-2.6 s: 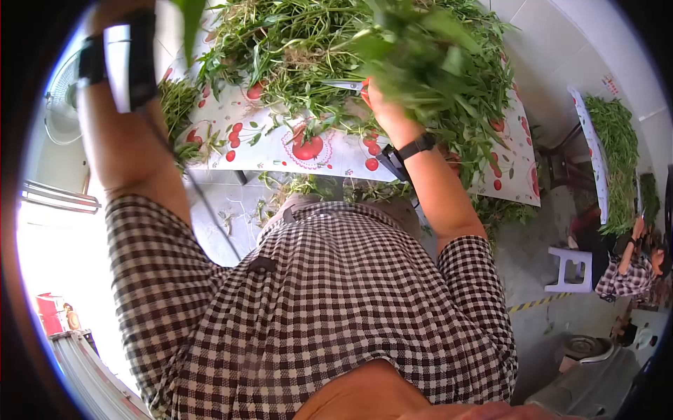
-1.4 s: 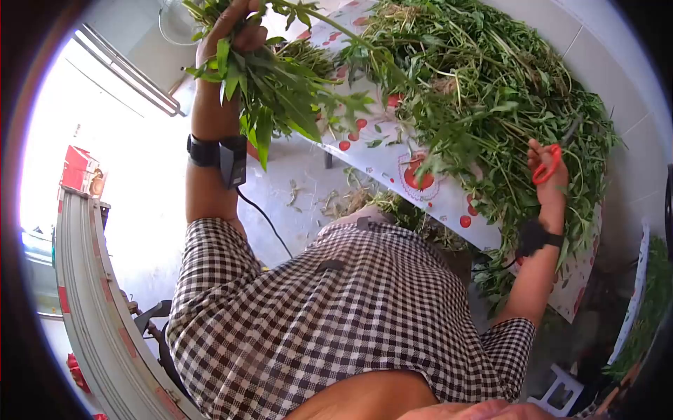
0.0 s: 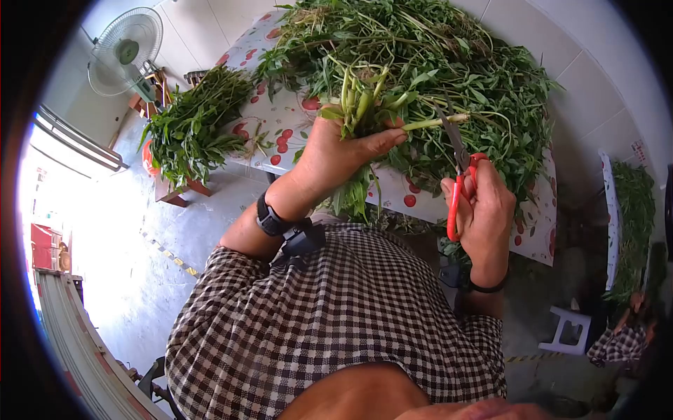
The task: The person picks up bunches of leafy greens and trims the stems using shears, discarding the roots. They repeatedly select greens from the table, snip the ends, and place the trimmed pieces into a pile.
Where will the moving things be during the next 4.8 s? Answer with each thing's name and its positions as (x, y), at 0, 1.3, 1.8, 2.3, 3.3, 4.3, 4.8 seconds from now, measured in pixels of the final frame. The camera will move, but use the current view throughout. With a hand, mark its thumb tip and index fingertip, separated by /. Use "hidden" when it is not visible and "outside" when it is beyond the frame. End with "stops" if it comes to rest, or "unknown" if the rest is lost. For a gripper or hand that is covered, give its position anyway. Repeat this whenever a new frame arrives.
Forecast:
red-handled scissors: (462, 168) (364, 193) (365, 183) (343, 146) (351, 137) (436, 80) (445, 119)
bunch of trimmed leafy greens: (355, 142) (234, 186) (240, 187) (236, 189) (303, 160) (290, 173) (306, 163)
leafy stalk with a root clump: hidden hidden hidden hidden (392, 101) (412, 77) (430, 106)
left hand: (398, 136)/(392, 118) (179, 160)/(199, 157) (195, 157)/(215, 160) (196, 155)/(216, 152) (296, 119)/(306, 122) (293, 128)/(305, 130) (309, 116)/(322, 118)
right hand: (439, 182)/(467, 178) (369, 195)/(354, 212) (364, 189)/(365, 212) (363, 154)/(362, 142) (348, 147)/(351, 135) (448, 89)/(450, 84) (447, 125)/(460, 128)

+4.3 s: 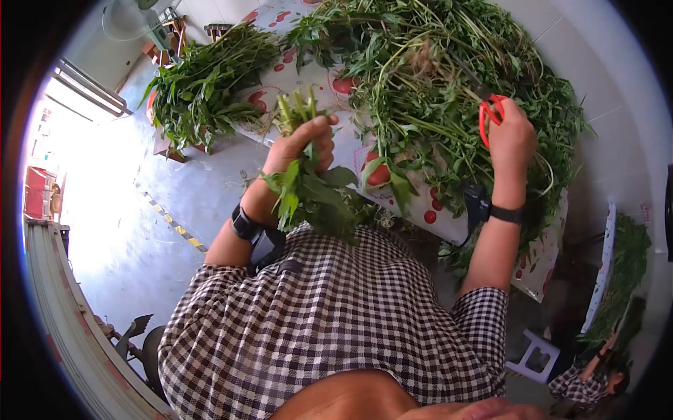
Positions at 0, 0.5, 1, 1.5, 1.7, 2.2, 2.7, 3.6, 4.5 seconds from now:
red-handled scissors: (486, 99) (484, 142) (498, 215) (463, 117) (399, 123) (404, 159) (404, 145) (450, 109) (401, 158)
bunch of trimmed leafy greens: (308, 168) (328, 159) (348, 147) (341, 170) (341, 168) (344, 172) (354, 172) (359, 171) (326, 176)
leafy stalk with a root clump: (463, 89) (473, 125) (456, 199) (427, 104) (360, 107) (356, 131) (366, 137) hidden hidden
left hand: (321, 118)/(334, 121) (342, 106)/(355, 110) (371, 105)/(385, 111) (361, 127)/(379, 137) (360, 132)/(368, 131) (367, 135)/(368, 145) (382, 143)/(378, 151) (385, 148)/(382, 154) (351, 152)/(358, 153)
right hand: (496, 112)/(499, 108) (485, 150)/(496, 156) (490, 219)/(498, 212) (438, 131)/(445, 130) (377, 140)/(384, 140) (383, 178)/(413, 157) (398, 155)/(420, 152) (429, 122)/(426, 125) (386, 169)/(398, 150)

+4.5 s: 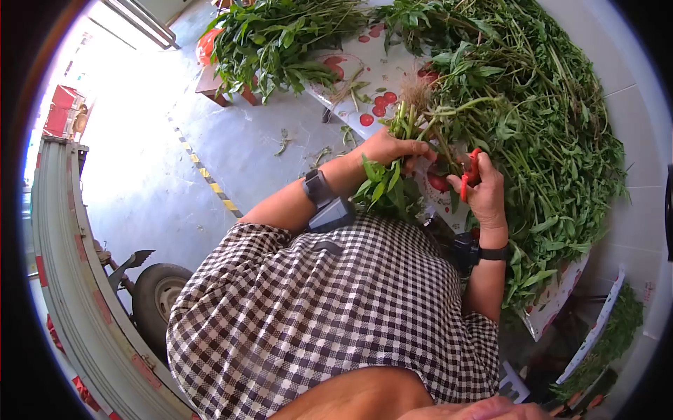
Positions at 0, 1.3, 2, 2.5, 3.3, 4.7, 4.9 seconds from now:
red-handled scissors: (469, 168) (507, 152) (516, 181) (487, 180) (470, 151) (480, 159) (458, 157)
bunch of trimmed leafy greens: (394, 163) (333, 120) (400, 88) (401, 111) (192, 114) (418, 168) (424, 171)
leafy stalk with fibrous roots: hidden (498, 148) (477, 89) (459, 115) hidden hidden hidden
leafy stalk with brown roots: hidden hidden hidden hidden (461, 137) (460, 130) (445, 133)
left hand: (428, 147)/(432, 150) (374, 134)/(383, 122) (455, 94)/(454, 85) (440, 129)/(451, 120) (154, 82)/(161, 75) (442, 131)/(448, 128) (447, 135)/(445, 144)
right hand: (452, 173)/(469, 159) (493, 150)/(498, 150) (501, 183)/(498, 176) (477, 177)/(476, 194) (473, 166)/(483, 159) (472, 160)/(479, 152) (457, 166)/(466, 158)

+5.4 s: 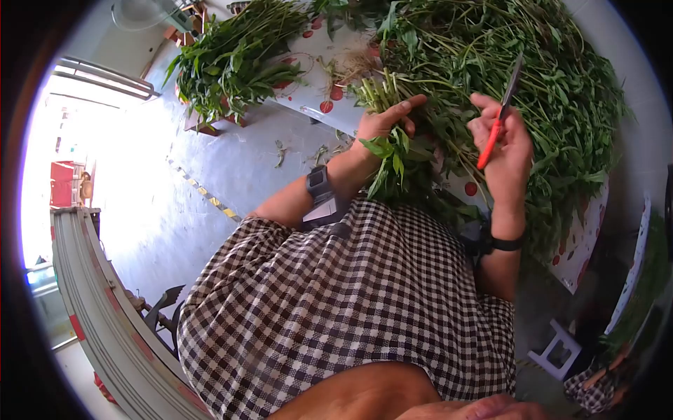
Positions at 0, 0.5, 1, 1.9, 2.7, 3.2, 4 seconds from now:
red-handled scissors: (500, 119) (413, 128) (412, 127) (393, 126) (436, 77) (456, 72) (486, 106)
bunch of trimmed leafy greens: (397, 142) (381, 145) (363, 160) (354, 158) (335, 161) (408, 143) (418, 142)
leafy stalk with a root clump: hidden hidden hidden hidden (426, 74) (423, 78) (436, 85)
left hand: (407, 104)/(420, 103) (379, 104)/(396, 98) (356, 114)/(368, 114) (353, 116)/(362, 119) (337, 113)/(354, 108) (424, 102)/(414, 122) (443, 108)/(438, 118)
right hand: (476, 117)/(483, 114) (415, 140)/(425, 130) (406, 142)/(410, 147) (391, 129)/(406, 150) (434, 98)/(442, 90) (432, 87)/(440, 86) (479, 125)/(507, 116)

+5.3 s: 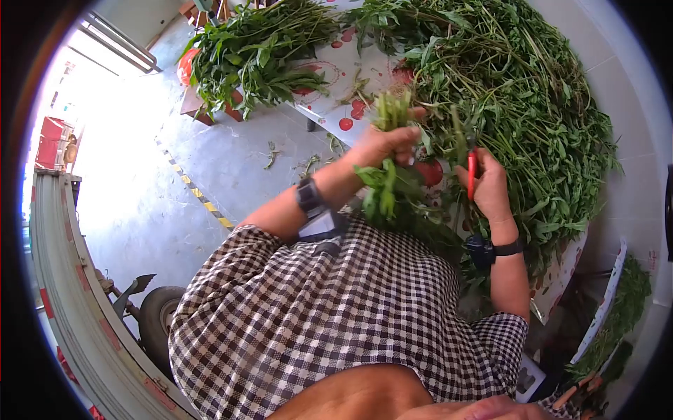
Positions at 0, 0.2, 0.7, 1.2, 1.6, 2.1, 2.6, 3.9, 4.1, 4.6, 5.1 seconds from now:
red-handled scissors: (471, 155) (486, 149) (493, 145) (522, 145) (620, 135) (627, 141) (370, 151) (459, 152) (486, 155) (487, 157) (513, 161)
bunch of trimmed leafy greens: (393, 163) (340, 135) (343, 107) (273, 155) (327, 168) (317, 176) (351, 176) (284, 148) (266, 151) (241, 163) (287, 174)
long leafy stalks: hidden (478, 136) (480, 142) (494, 165) (572, 172) (559, 121) hidden hidden hidden hidden hidden
left hand: (418, 131)/(424, 115) (374, 104)/(384, 84) (380, 118)/(362, 115) (302, 139)/(294, 131) (345, 159)/(349, 150) (334, 167)/(338, 162) (363, 150)/(370, 143) (237, 104)/(246, 114) (210, 113)/(217, 119) (183, 125)/(187, 132) (306, 154)/(308, 156)
right hand: (459, 167)/(466, 154) (469, 161)/(477, 157) (477, 152)/(481, 151) (505, 145)/(508, 138) (627, 111)/(636, 104) (610, 114)/(616, 106) (373, 164)/(379, 146) (456, 153)/(461, 144) (479, 155)/(488, 145) (482, 159)/(484, 153) (503, 163)/(506, 155)

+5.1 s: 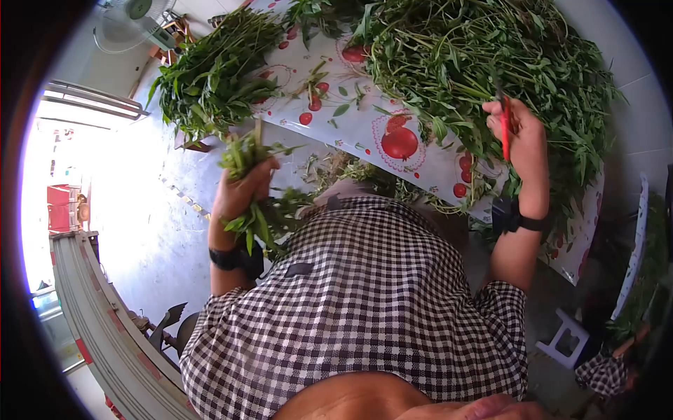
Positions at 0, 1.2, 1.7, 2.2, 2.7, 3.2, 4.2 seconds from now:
red-handled scissors: (504, 110) (448, 101) (392, 123) (411, 149) (425, 147) (525, 189) (515, 189)
bunch of trimmed leafy greens: (254, 189) (319, 151) (342, 159) (324, 173) (316, 177) (311, 174) (289, 172)
left hand: (268, 163)/(272, 164) (329, 119)/(340, 117) (347, 114)/(367, 124) (341, 139)/(350, 145) (310, 130)/(323, 136) (268, 129)/(281, 124) (222, 151)/(225, 152)
right hand: (492, 116)/(494, 105) (437, 112)/(446, 102) (378, 140)/(381, 127) (399, 176)/(413, 151) (417, 154)/(420, 162) (513, 187)/(515, 178) (497, 185)/(508, 171)

